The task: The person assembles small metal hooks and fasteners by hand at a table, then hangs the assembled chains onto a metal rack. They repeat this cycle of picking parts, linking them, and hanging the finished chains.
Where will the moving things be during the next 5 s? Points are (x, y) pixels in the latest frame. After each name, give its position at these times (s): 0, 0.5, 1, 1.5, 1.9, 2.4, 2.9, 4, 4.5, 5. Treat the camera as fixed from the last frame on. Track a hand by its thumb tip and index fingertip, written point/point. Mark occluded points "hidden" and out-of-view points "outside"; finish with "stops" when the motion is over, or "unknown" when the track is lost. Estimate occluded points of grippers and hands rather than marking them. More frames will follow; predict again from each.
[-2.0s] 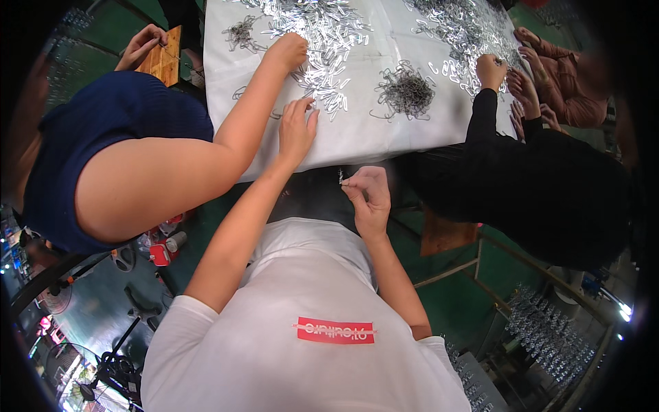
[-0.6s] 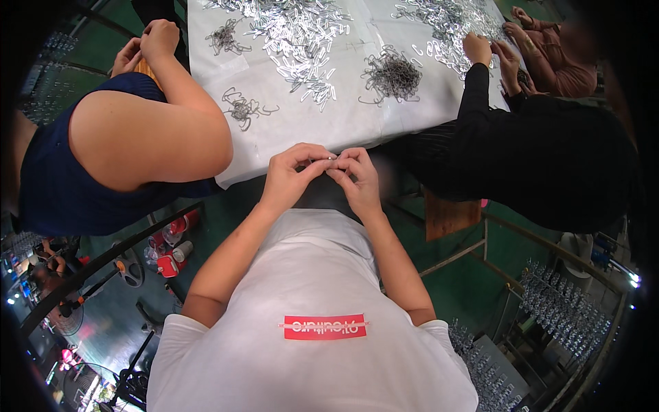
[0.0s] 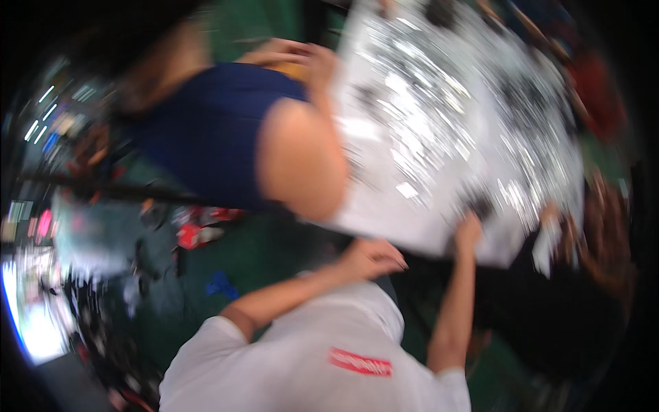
long chain of metal hooks and clips: hidden hidden hidden (400, 262) (404, 261) (408, 256) (406, 259) (404, 264) (412, 256) (415, 254)
left hand: (396, 268)/(400, 264) (406, 262)/(412, 258) (397, 258)/(403, 253) (392, 262)/(401, 256) (397, 261)/(403, 249) (399, 218)/(403, 207) (406, 202)/(407, 198) (396, 269)/(402, 265) (398, 271)/(406, 267) (406, 274)/(413, 269)
right hand: (461, 218)/(465, 214) (454, 225)/(455, 224) (413, 259)/(415, 261) (405, 264)/(407, 263) (409, 264)/(411, 263) (408, 265)/(414, 264) (406, 268)/(412, 266) (442, 255)/(443, 252) (473, 213)/(487, 209) (481, 203)/(485, 202)

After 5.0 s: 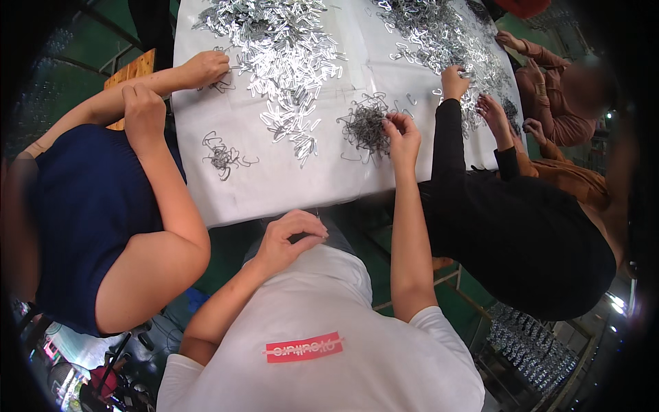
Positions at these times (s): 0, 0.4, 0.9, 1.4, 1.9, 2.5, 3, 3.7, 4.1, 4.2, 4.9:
long chain of metal hooks and clips: (318, 216) (318, 218) (321, 217) (328, 230) (335, 244) (365, 309) (364, 385) outside outside outside outside
dark wire hook: hidden hidden hidden (359, 134) (365, 254) hidden hidden hidden hidden hidden hidden
left hand: (319, 240)/(322, 234) (320, 243)/(323, 237) (318, 243)/(322, 237) (316, 246)/(319, 240) (323, 269)/(330, 265) (360, 337)/(376, 339) (380, 370)/(390, 373) (402, 379)/(405, 381) (408, 371)/(410, 373) (408, 369)/(410, 371) (410, 366)/(412, 366)
right hand: (384, 119)/(388, 116) (374, 118)/(378, 111) (368, 104)/(364, 101) (359, 127)/(361, 125) (357, 261)/(357, 254) (371, 347)/(373, 347) outside outside outside outside outside

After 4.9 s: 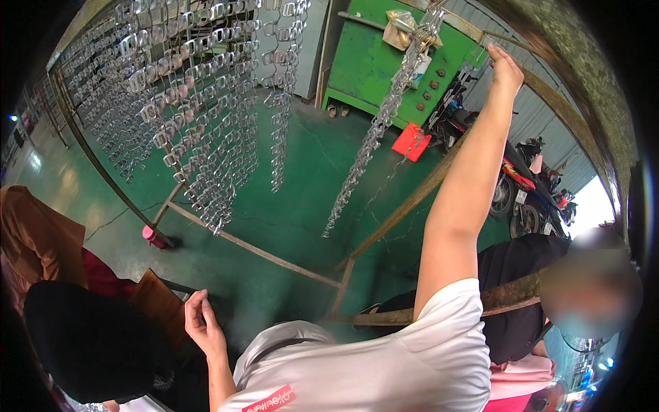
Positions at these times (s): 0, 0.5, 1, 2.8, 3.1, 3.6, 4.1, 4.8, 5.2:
long chain of metal hooks and clips: (420, 139) (420, 139) (390, 178) (393, 182) (394, 180) (391, 182) stops
left hand: (205, 301)/(205, 294) (209, 297)/(210, 290) (208, 311)/(209, 303) (209, 327)/(209, 321) (211, 326)/(212, 320) (215, 324)/(215, 318) (223, 325)/(224, 320) (297, 226)/(299, 224) (337, 187)/(340, 186)
right hand: (487, 43)/(491, 44) (483, 40)/(487, 41) (447, 162)/(444, 164) (353, 223)/(356, 223) (357, 223)/(362, 225) (355, 221)/(359, 223) (357, 226)/(360, 227) (370, 231)/(374, 231) (375, 221)/(378, 221)

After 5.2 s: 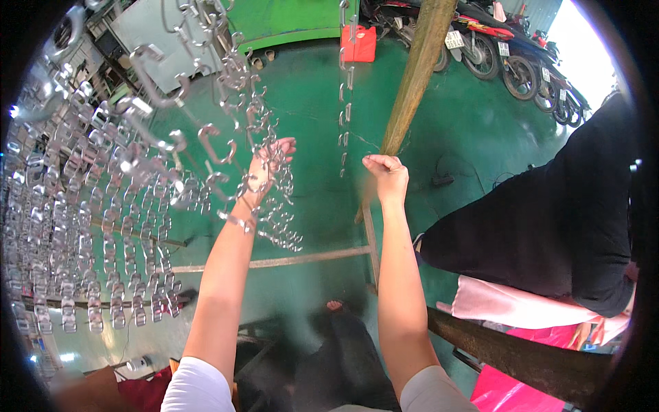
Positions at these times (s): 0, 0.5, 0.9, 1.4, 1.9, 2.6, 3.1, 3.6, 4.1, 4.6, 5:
left hand: (284, 147)/(289, 141) (329, 144)/(337, 134) (334, 144)/(344, 137) (334, 142)/(343, 137) (331, 144)/(340, 137) (242, 226)/(250, 218) (264, 371)/(262, 358) outside outside outside outside
right hand: (365, 161)/(369, 158) (358, 152)/(362, 148) (351, 153)/(356, 147) (342, 153)/(346, 147) (341, 161)/(341, 153) (397, 210)/(405, 203) outside outside outside outside outside

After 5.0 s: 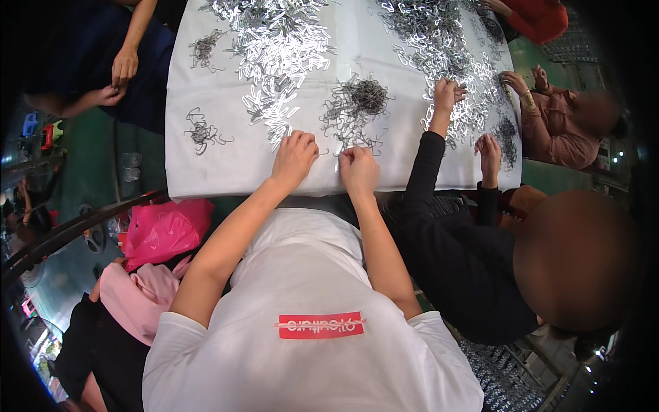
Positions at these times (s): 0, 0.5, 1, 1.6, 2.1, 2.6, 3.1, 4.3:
short chain of metal hooks and clips: hidden hidden hidden (308, 107) (287, 109) (288, 103) hidden (315, 98)
left hand: (315, 158)/(315, 152) (289, 163)/(292, 158) (283, 128)/(281, 120) (304, 110)/(301, 107) (284, 113)/(284, 110) (287, 107)/(287, 104) (302, 87)/(303, 81) (310, 99)/(315, 90)
right hand: (343, 156)/(347, 155) (357, 157)/(360, 158) (359, 153)/(360, 155) (329, 112)/(328, 111) (297, 104)/(296, 103) (325, 106)/(327, 105) (333, 116)/(335, 116) (354, 125)/(359, 124)

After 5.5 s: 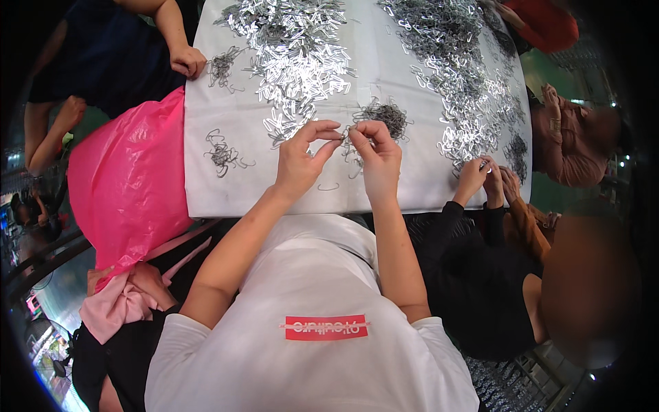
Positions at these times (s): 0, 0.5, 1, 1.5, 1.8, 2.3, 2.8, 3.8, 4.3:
short chain of metal hooks and clips: (345, 138) (355, 132) (337, 142) (336, 131) (329, 122) (342, 132) (355, 138) (355, 122) (349, 128)
left hand: (334, 141)/(332, 126) (314, 125)/(313, 122) (330, 120)/(330, 115) (331, 129)/(333, 121) (325, 124)/(327, 116) (336, 135)/(338, 128) (345, 144)/(349, 130) (346, 118)/(346, 110) (346, 121)/(344, 111)
right hand: (351, 133)/(353, 132) (355, 136)/(357, 133) (342, 143)/(344, 139) (344, 142)/(347, 137) (397, 164)/(399, 164) (384, 147)/(383, 143) (359, 137)/(359, 133) (353, 142)/(358, 139) (381, 147)/(384, 141)

